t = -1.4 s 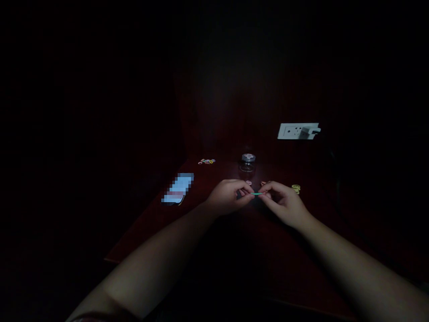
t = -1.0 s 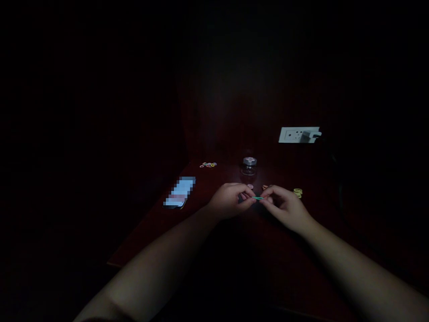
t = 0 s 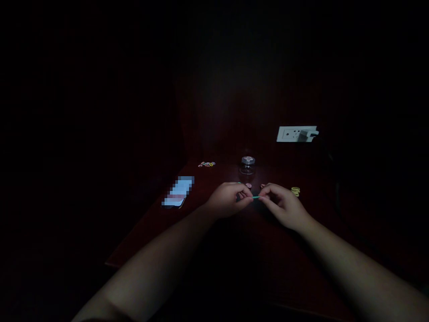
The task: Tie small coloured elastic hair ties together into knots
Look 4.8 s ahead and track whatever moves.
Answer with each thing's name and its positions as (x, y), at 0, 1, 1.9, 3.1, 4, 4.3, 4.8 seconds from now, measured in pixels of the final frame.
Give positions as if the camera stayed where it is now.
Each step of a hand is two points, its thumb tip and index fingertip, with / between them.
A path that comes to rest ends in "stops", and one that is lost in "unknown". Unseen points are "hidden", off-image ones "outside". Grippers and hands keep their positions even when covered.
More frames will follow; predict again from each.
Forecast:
right hand: (261, 197)/(260, 199) (260, 197)/(259, 198) (260, 197)/(260, 200) (258, 203)/(259, 207) (258, 200)/(261, 209) (258, 199)/(261, 210) (258, 203)/(258, 206)

